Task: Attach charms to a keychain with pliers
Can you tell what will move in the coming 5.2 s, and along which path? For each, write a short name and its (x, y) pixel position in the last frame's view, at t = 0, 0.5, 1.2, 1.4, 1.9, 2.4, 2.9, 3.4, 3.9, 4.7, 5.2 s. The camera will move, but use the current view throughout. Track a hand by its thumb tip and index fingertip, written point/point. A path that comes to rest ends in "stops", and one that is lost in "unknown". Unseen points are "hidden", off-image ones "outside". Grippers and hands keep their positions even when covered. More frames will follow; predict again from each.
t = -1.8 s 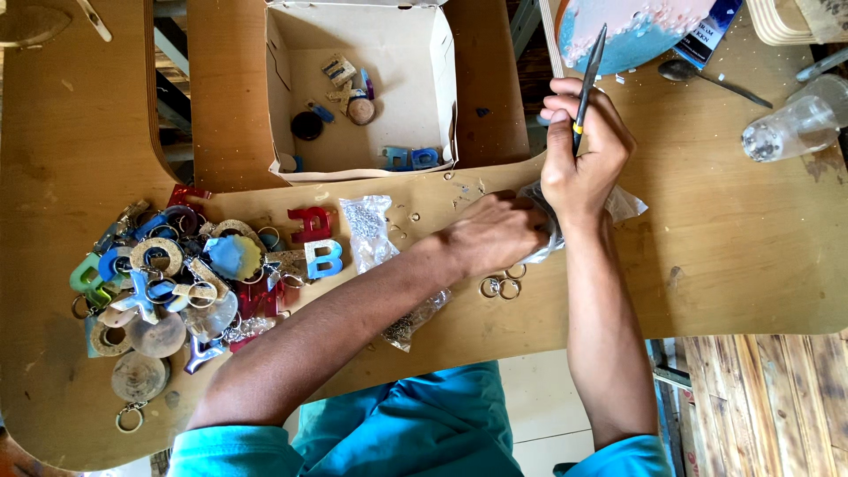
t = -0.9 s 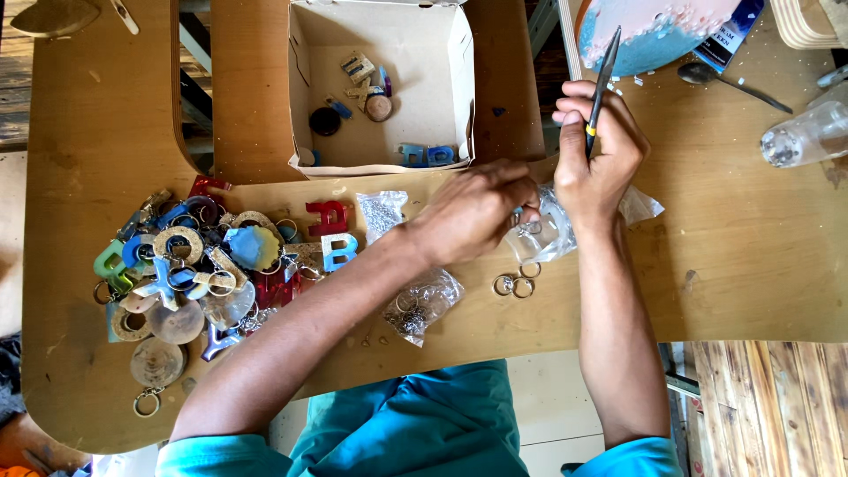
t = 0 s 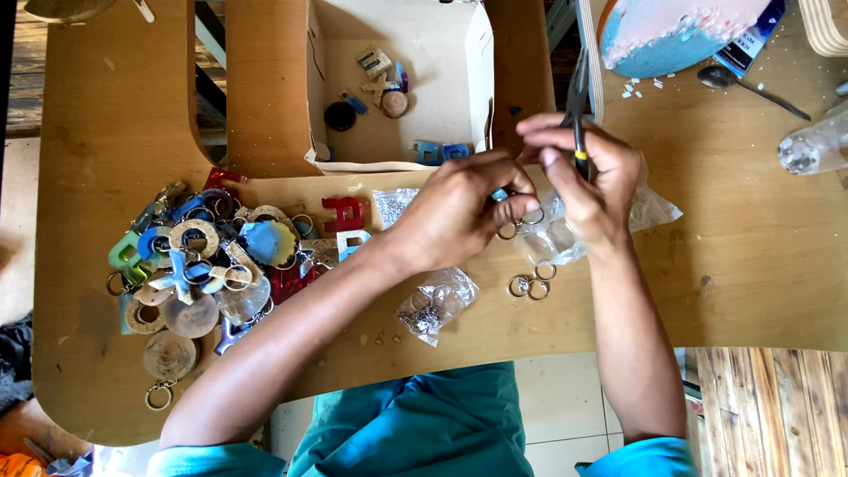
needle-nose pliers with black and yellow handles: (578, 130) (501, 181) (522, 160) (530, 152) (522, 153) (486, 183) (472, 191) (477, 174) (460, 211) (486, 170) (490, 183)
small light-blue resin charm: (498, 195) (423, 191) (390, 182) (387, 188) (388, 193) (423, 222) (425, 230) (396, 202) (380, 197) (406, 210) (406, 211)
metal key ring with short chain: (531, 213) (489, 209) (454, 192) (451, 193) (478, 202) hidden hidden hidden (439, 204) (449, 210) (449, 214)
metal key ring with short chain: (506, 228) (476, 221) (497, 229) (497, 229) (497, 229) hidden hidden hidden hidden hidden hidden
left hand: (536, 203)/(529, 199) (480, 195)/(482, 194) (443, 180)/(440, 183) (437, 188)/(432, 191) (432, 197)/(435, 196) (450, 217)/(451, 206) (442, 217)/(435, 216) (433, 216)/(432, 208) (430, 209)/(431, 204) (443, 215)/(439, 208) (446, 219)/(438, 211)
right hand: (542, 151)/(528, 141) (481, 234)/(466, 202) (491, 216)/(488, 207) (496, 209)/(497, 198) (489, 209)/(493, 200) (454, 219)/(460, 208) (445, 222)/(449, 213) (466, 192)/(456, 185) (449, 212)/(450, 210) (460, 201)/(459, 199) (457, 213)/(463, 206)

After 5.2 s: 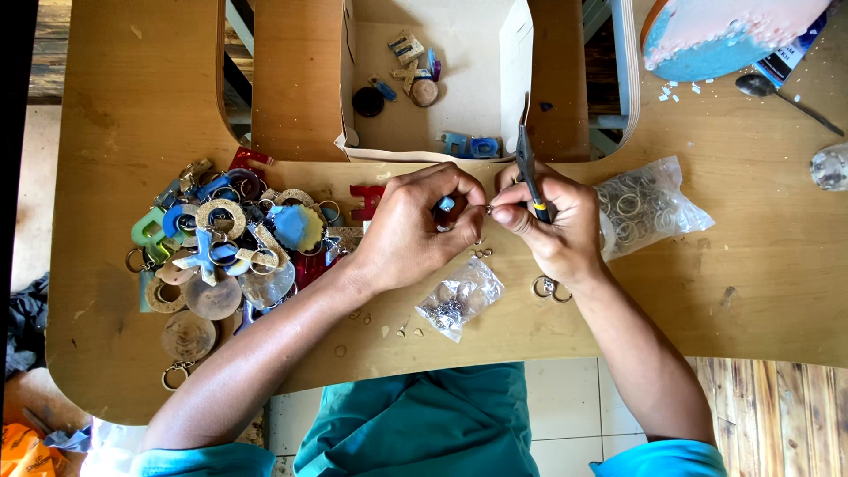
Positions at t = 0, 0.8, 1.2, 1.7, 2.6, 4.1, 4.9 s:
needle-nose pliers with black and yellow handles: (531, 180) (527, 193) (527, 188) (524, 187) (501, 198) (523, 190) (532, 197)
small light-blue resin charm: (445, 204) (443, 200) (444, 204) (445, 212) (441, 227) (436, 212) (455, 218)
left hand: (485, 214)/(479, 205) (482, 209)/(474, 203) (482, 210)/(478, 203) (481, 213)/(482, 207) (461, 220)/(470, 215) (480, 211)/(474, 206) (460, 239)/(472, 204)
right hand: (495, 209)/(500, 202) (487, 208)/(496, 205) (489, 207)/(496, 205) (490, 208)/(497, 206) (479, 214)/(485, 213) (482, 210)/(490, 203) (494, 216)/(500, 213)

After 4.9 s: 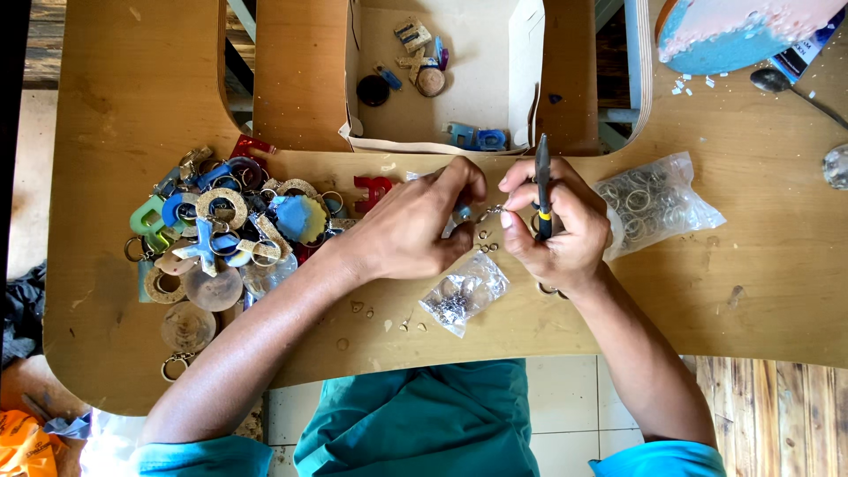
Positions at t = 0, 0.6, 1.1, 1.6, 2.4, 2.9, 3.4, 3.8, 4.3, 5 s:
needle-nose pliers with black and yellow handles: (543, 191) (530, 203) (522, 209) (515, 206) (508, 206) (522, 197) (503, 212) (485, 224) (486, 215) (518, 205)
small light-blue resin charm: (462, 212) (477, 201) (477, 208) (473, 211) (458, 210) (458, 205) (457, 214) (459, 223) (460, 227) (476, 217)
metal key ring with short chain: (493, 209) (487, 223) (485, 227) (486, 233) (482, 235) (488, 221) hidden hidden hidden (486, 234)
left hand: (468, 233)/(480, 198) (469, 208)/(482, 195) (467, 212)/(481, 206) (480, 226)/(482, 214) (481, 224)/(478, 212) (490, 213)/(483, 202) (460, 230)/(462, 195) (458, 232)/(464, 202) (461, 236)/(463, 193) (485, 246)/(493, 187)
right hand: (504, 210)/(509, 207) (497, 218)/(501, 214) (494, 217)/(498, 216) (490, 216)/(495, 214) (482, 220)/(495, 214) (487, 212)/(498, 205) (479, 222)/(482, 220) (466, 234)/(468, 234) (473, 230)/(474, 227) (496, 225)/(502, 221)

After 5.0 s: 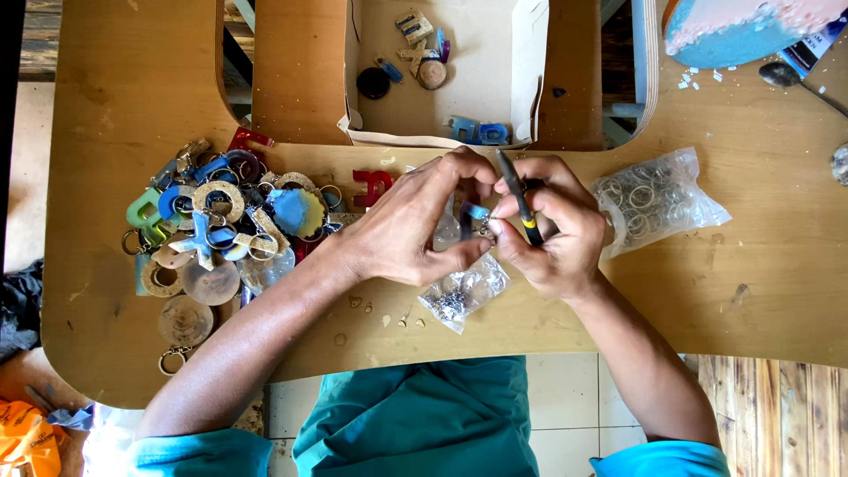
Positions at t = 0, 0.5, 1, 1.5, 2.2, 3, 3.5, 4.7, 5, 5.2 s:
needle-nose pliers with black and yellow handles: (519, 200) (529, 202) (502, 201) (508, 196) (510, 198) (516, 203) (515, 207) (518, 205) (513, 202) (514, 200)
small light-blue resin charm: (476, 212) (478, 212) (481, 212) (474, 226) (480, 220) (484, 218) (483, 221) (447, 218) hidden hidden
metal key ring with short chain: (486, 229) (490, 212) (481, 208) (470, 203) (475, 198) (479, 197) (477, 197) (440, 191) (275, 230) hidden
left hand: (485, 241)/(494, 182) (491, 212)/(490, 202) (474, 192)/(475, 185) (469, 199)/(475, 195) (474, 191)/(478, 188) (476, 190)/(480, 188) (479, 193)/(479, 190) (438, 183)/(438, 183) (287, 185)/(294, 177) (197, 209)/(223, 207)
right hand: (496, 220)/(503, 217) (499, 213)/(504, 208) (503, 209)/(493, 202) (510, 211)/(488, 179) (522, 210)/(499, 177) (522, 213)/(505, 195) (519, 219)/(521, 219) (512, 215)/(492, 203) (502, 215)/(486, 201) (512, 214)/(490, 202)

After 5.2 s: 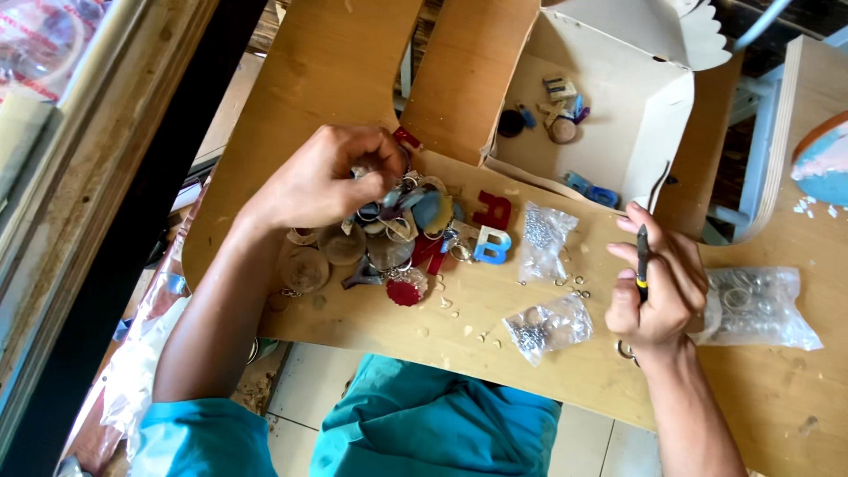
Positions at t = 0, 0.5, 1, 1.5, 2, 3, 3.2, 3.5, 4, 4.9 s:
needle-nose pliers with black and yellow handles: (643, 261) (639, 253) (730, 242) (808, 248) (800, 242) (784, 237) (789, 239) (787, 236) (776, 236) (784, 236)
left hand: (379, 182)/(397, 186) (367, 168)/(375, 168) (510, 131)/(503, 118) (525, 127)/(517, 135) (570, 188)/(576, 185) (584, 171)/(585, 169) (579, 167)/(576, 165) (601, 187)/(599, 202) (602, 176)/(603, 181) (614, 179)/(611, 198)
right hand: (638, 272)/(616, 256) (634, 264)/(615, 250) (707, 259)/(683, 238) (762, 270)/(748, 244) (758, 269)/(740, 240) (745, 250)/(725, 233) (750, 251)/(730, 234) (747, 248)/(725, 231) stops

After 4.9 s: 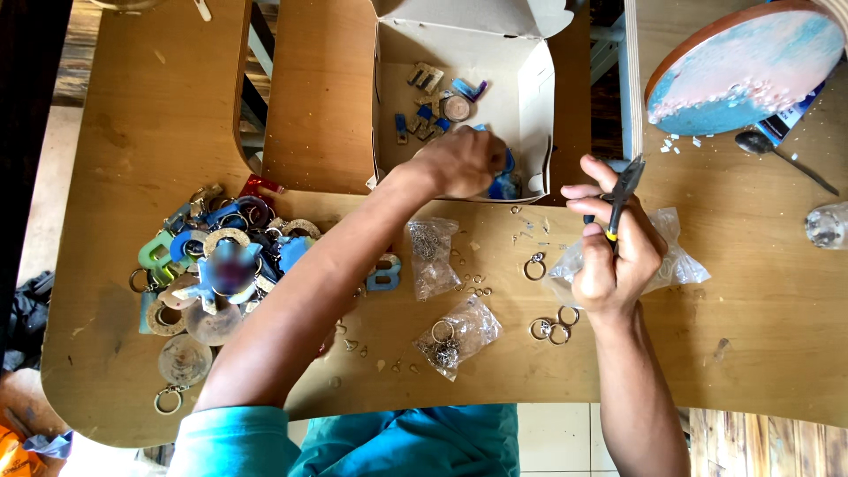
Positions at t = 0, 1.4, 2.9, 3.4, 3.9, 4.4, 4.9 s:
needle-nose pliers with black and yellow handles: (619, 201) (741, 183) (537, 236) (558, 240) (555, 250) (523, 264) (509, 269)
metal key ring with short chain: (535, 268) hidden (500, 280) (472, 274) (502, 263) (487, 264) (472, 266)
round black resin charm: hidden hidden (472, 245) (444, 250) (457, 267) (444, 270) (430, 249)
left hand: (484, 168)/(489, 185) (517, 269)/(534, 264) (502, 287)/(496, 280) (463, 276)/(456, 273) (493, 264)/(499, 259) (476, 285)/(486, 278) (462, 266)/(467, 258)
right hand: (592, 222)/(571, 211) (682, 221)/(667, 188) (503, 284)/(497, 269) (504, 281)/(517, 269) (495, 266)/(512, 262) (473, 286)/(490, 275) (488, 272)/(476, 260)

